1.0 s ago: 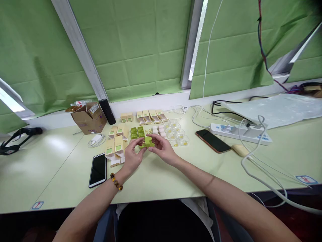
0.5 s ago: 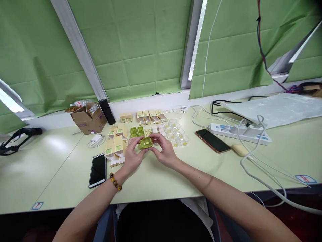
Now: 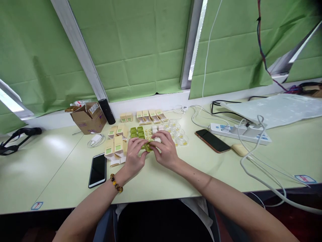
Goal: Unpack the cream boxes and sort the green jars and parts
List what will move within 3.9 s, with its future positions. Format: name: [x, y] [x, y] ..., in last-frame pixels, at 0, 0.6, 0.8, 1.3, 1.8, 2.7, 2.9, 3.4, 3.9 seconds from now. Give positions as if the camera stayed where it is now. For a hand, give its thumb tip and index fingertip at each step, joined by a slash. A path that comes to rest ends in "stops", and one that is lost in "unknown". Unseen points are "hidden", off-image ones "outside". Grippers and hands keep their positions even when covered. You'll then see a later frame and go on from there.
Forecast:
green square jar: [147, 146] [148, 145] [144, 142] [138, 138] [138, 139] [138, 135] [138, 136] [136, 135] [130, 132]
left hand: [146, 149]/[149, 141] [145, 149]/[149, 140] [142, 146]/[144, 137] [139, 143]/[135, 134] [139, 143]/[136, 134] [136, 138]/[142, 136] [134, 138]/[143, 137] [133, 137]/[136, 138] [132, 136]/[131, 137]
right hand: [153, 145]/[149, 145] [153, 145]/[149, 147] [154, 148]/[150, 147] [154, 137]/[152, 140] [150, 140]/[148, 142] [152, 157]/[150, 157] [151, 159]/[149, 158] stops

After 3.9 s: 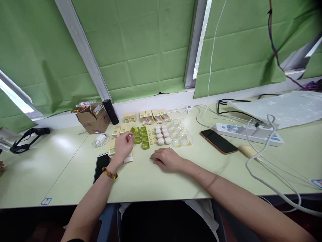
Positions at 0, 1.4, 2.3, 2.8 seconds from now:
green square jar: [133, 132] [137, 146] stops
left hand: [135, 136]/[134, 137] [132, 150]/[134, 154] [120, 131]/[122, 131] [119, 114]/[120, 111]

